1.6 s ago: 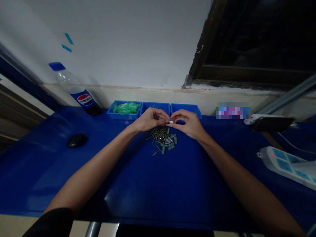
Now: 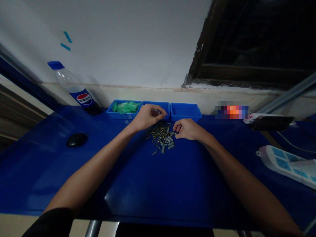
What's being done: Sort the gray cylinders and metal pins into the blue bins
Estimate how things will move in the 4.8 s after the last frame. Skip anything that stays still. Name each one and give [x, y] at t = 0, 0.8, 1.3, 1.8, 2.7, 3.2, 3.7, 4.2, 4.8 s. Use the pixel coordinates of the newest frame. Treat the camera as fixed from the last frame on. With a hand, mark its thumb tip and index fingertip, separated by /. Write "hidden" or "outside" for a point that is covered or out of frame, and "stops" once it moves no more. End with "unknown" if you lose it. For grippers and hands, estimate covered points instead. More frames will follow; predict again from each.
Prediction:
gray cylinder: [176, 134] [170, 121] [161, 112] hidden hidden hidden hidden hidden hidden
gray cylinder: hidden [171, 135] [171, 135] [170, 132] [173, 129] [172, 120] [166, 116] [161, 112] hidden
left hand: [165, 116]/[166, 116] [169, 121]/[170, 119] [161, 113]/[162, 111] [164, 117]/[167, 116] [166, 120]/[168, 119] [169, 122]/[171, 120] [165, 117]/[166, 114] [162, 112]/[163, 110] [162, 125]/[166, 125]
right hand: [175, 137]/[173, 133] [170, 123]/[172, 118] [170, 132]/[170, 129] [171, 136]/[168, 134] [174, 132]/[171, 130] [170, 125]/[173, 121] [170, 123]/[172, 120] [172, 128]/[171, 126] [174, 130]/[167, 128]

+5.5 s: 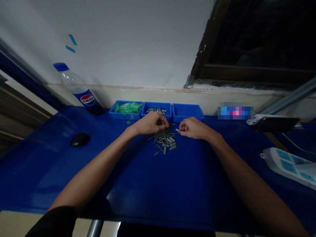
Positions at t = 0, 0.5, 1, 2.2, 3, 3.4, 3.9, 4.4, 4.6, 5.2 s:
gray cylinder: [177, 130] [172, 124] [160, 109] hidden hidden hidden hidden hidden hidden hidden
gray cylinder: hidden hidden hidden [177, 131] [163, 113] hidden hidden hidden hidden hidden
gray cylinder: [173, 144] [173, 144] [173, 144] [173, 144] [173, 144] [174, 144] [177, 142] [175, 124] [176, 124] [165, 114]
left hand: [167, 127]/[169, 128] [172, 123]/[174, 123] [162, 110]/[162, 107] [167, 119]/[169, 118] [164, 115]/[165, 113] [164, 114]/[166, 113] [167, 116]/[169, 116] [172, 125]/[175, 123] [173, 126]/[175, 124] [164, 118]/[165, 114]
right hand: [180, 133]/[180, 134] [172, 127]/[175, 125] [174, 131]/[176, 131] [178, 136]/[177, 131] [173, 136]/[173, 133] [175, 146]/[172, 146] [182, 144]/[180, 143] [176, 128]/[178, 123] [175, 128]/[178, 124] [173, 139]/[178, 134]

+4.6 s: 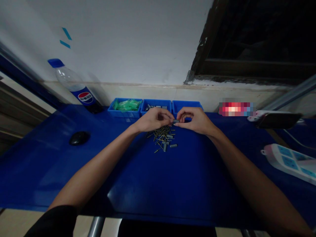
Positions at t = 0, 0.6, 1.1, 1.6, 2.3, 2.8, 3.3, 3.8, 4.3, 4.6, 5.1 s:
gray cylinder: [175, 121] [165, 111] hidden hidden hidden hidden hidden hidden hidden hidden hidden
gray cylinder: [173, 145] [173, 145] [173, 145] [177, 128] [174, 123] [161, 110] hidden hidden hidden hidden hidden
gray cylinder: [170, 136] [170, 136] [170, 136] [170, 136] [170, 136] [170, 136] [170, 136] [171, 136] [172, 132] [171, 129] [173, 118]
left hand: [172, 123]/[175, 122] [164, 115]/[165, 111] [163, 111]/[165, 109] [168, 117]/[171, 117] [173, 123]/[174, 122] [162, 111]/[162, 109] [163, 112]/[165, 112] [164, 113]/[166, 113] [164, 114]/[167, 114] [166, 115]/[168, 115] [171, 120]/[172, 119]
right hand: [174, 125]/[177, 121] [173, 136]/[177, 132] [176, 149]/[176, 146] [179, 134]/[180, 133] [176, 127]/[177, 126] [172, 136]/[174, 134] [175, 141]/[173, 140] [174, 140]/[174, 139] [174, 135]/[173, 135] [172, 131]/[172, 130] [173, 122]/[174, 118]

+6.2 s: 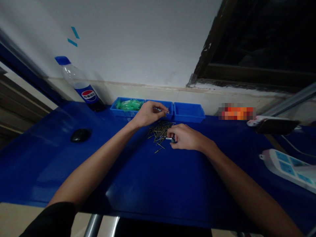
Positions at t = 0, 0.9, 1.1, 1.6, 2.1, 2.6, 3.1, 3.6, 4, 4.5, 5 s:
gray cylinder: [169, 139] [176, 118] [175, 117] [161, 108] hidden hidden hidden hidden hidden hidden hidden
gray cylinder: hidden [171, 136] [171, 136] [171, 136] [171, 134] [172, 129] [174, 117] [166, 111] hidden hidden hidden
left hand: [166, 113]/[168, 113] [175, 119]/[176, 119] [175, 119]/[176, 117] [163, 109]/[162, 105] [167, 115]/[170, 114] [169, 117]/[172, 116] [172, 119]/[173, 116] [166, 113]/[167, 111] [161, 126]/[167, 125] [155, 124]/[161, 125] [154, 130]/[158, 128]
right hand: [173, 144]/[170, 141] [175, 120]/[176, 118] [175, 120]/[177, 117] [174, 140]/[171, 139] [176, 138]/[171, 138] [173, 131]/[171, 129] [174, 118]/[174, 116] [174, 125]/[173, 125] [173, 136]/[170, 129] [173, 134]/[172, 132] [173, 133]/[171, 131]

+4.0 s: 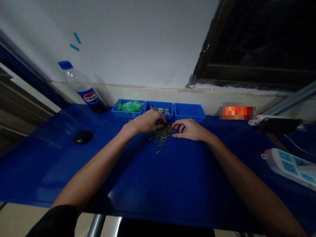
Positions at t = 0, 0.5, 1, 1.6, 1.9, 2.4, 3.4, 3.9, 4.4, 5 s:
pile of metal pins: [163, 134] [163, 134] [163, 134] [166, 132] [169, 132] [170, 132] [172, 130] [171, 129] [174, 130] [174, 130]
metal pin: hidden hidden [171, 131] [177, 125] [180, 117] [191, 112] stops
left hand: [162, 126]/[167, 126] [156, 125]/[161, 126] [154, 131]/[159, 129] [160, 132]/[163, 128] [165, 135]/[165, 124] [160, 147]/[166, 132] [163, 130]/[167, 131] [157, 135]/[162, 133] [154, 132]/[158, 130] [156, 129]/[159, 128]
right hand: [173, 137]/[171, 129] [174, 135]/[173, 132] [174, 133]/[172, 131] [176, 127]/[177, 126] [181, 120]/[181, 117] [174, 138]/[174, 129] [166, 146]/[173, 138] [169, 138]/[175, 134] [178, 128]/[186, 134] [179, 128]/[187, 135]

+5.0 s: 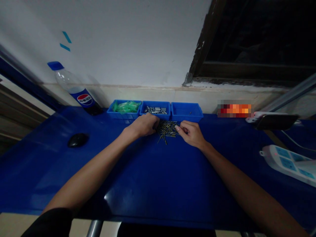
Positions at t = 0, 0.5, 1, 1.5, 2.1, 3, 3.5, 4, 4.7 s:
metal pin: hidden hidden [170, 122] [170, 126] [183, 111] hidden hidden hidden hidden
metal pin: hidden hidden hidden hidden hidden [164, 121] [173, 123] hidden hidden
left hand: [153, 130]/[156, 129] [151, 125]/[157, 124] [164, 123]/[168, 119] [166, 126]/[170, 121] [155, 128]/[160, 127] [164, 121]/[165, 118] [171, 125]/[169, 121] [155, 139]/[159, 134] [147, 148]/[157, 144]
right hand: [176, 128]/[184, 134] [177, 127]/[184, 134] [175, 128]/[175, 123] [175, 127]/[174, 125] [184, 119]/[181, 121] [182, 119]/[179, 121] [176, 126]/[176, 123] [181, 121]/[182, 111] [183, 121]/[182, 116]

